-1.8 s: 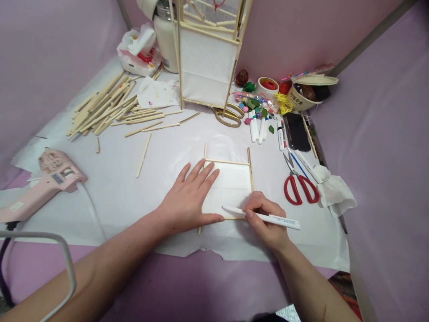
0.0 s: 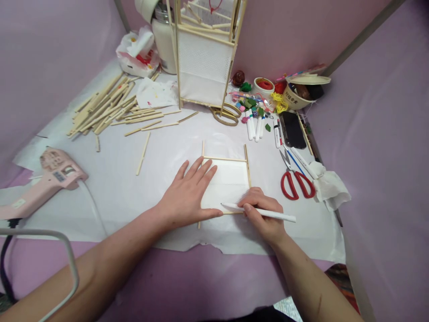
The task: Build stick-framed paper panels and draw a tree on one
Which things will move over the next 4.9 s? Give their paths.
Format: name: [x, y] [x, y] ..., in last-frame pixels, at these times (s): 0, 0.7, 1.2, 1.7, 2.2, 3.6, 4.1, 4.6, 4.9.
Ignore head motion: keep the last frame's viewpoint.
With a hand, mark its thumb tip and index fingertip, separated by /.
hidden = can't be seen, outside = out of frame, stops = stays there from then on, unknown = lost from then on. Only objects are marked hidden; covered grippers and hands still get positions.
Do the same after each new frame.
white marker pen: [259, 212] [276, 182] [271, 181] [269, 181] [272, 187] [270, 181] [271, 185] [271, 188] [272, 183]
left hand: [220, 212]/[216, 168] [221, 212]/[223, 179] [220, 212]/[223, 179] unknown
right hand: [245, 204]/[240, 211] [259, 177]/[256, 180] [255, 175]/[251, 176] [254, 176]/[250, 177] [254, 184]/[253, 190] [254, 175]/[250, 176] [256, 183]/[253, 188] [255, 188]/[255, 195] [256, 177]/[252, 178]

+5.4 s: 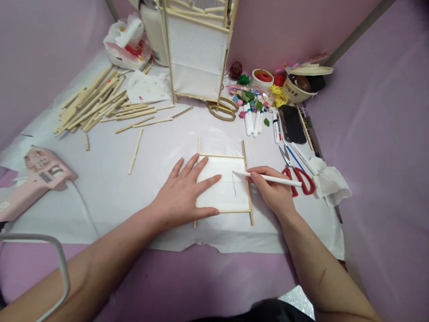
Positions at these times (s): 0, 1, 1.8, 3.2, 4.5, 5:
right hand: [252, 172]/[247, 173] [253, 176]/[250, 181] [255, 182]/[253, 188] [252, 176]/[249, 179] [255, 184]/[254, 191] [254, 187]/[254, 196]

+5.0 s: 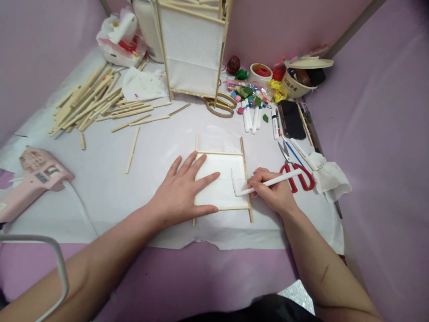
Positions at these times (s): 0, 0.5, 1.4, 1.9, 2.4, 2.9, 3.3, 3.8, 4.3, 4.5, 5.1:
right hand: [252, 184]/[253, 193] [252, 184]/[253, 193] [250, 170]/[248, 171] [250, 170]/[247, 171] [252, 172]/[250, 176] [252, 173]/[250, 179] [252, 172]/[249, 177] [253, 173]/[251, 180] [251, 172]/[247, 176] [250, 171]/[247, 174] [257, 172]/[254, 180]

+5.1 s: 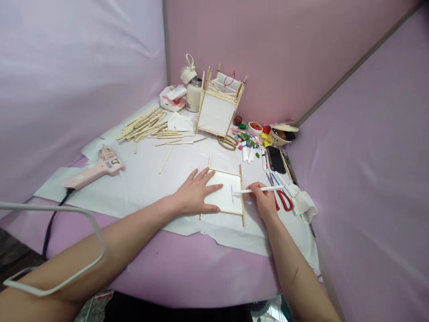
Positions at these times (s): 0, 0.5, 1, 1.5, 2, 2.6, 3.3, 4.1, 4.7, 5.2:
white marker pen: [259, 190] [260, 185] [256, 178] [254, 180] [254, 180] [255, 181] [255, 181] [255, 181] [258, 179] [258, 177]
left hand: [219, 211]/[222, 185] [219, 194]/[218, 174] [233, 202]/[231, 173] [229, 204]/[228, 177] unknown
right hand: [250, 186]/[248, 192] [246, 184]/[245, 180] [245, 178]/[244, 182] [241, 179]/[241, 182] [242, 178]/[242, 180] [242, 178]/[242, 182] [243, 179]/[242, 182] [243, 179]/[242, 182] [246, 176]/[244, 176] [247, 173]/[245, 177]

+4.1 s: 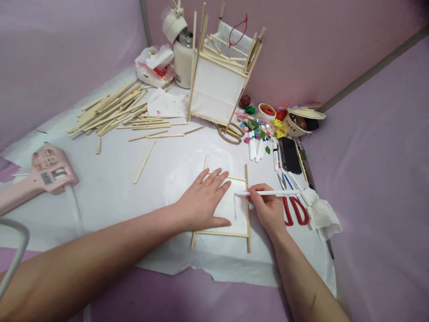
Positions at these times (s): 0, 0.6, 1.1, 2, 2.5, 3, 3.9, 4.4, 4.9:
right hand: [250, 189]/[249, 192] [255, 187]/[252, 185] [257, 184]/[254, 188] [253, 184]/[247, 188] [249, 187]/[247, 191] [251, 188]/[248, 188] [248, 189]/[248, 188] stops

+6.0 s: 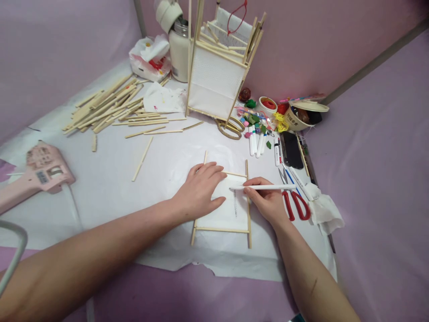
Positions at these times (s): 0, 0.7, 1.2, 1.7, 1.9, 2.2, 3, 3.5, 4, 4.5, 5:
right hand: [244, 188]/[245, 187] [253, 184]/[249, 190] [253, 183]/[249, 188] [250, 186]/[249, 187] [251, 186]/[249, 188] [250, 188]/[247, 189] [248, 192]/[245, 193] [242, 187]/[238, 186] [241, 184]/[238, 185] stops

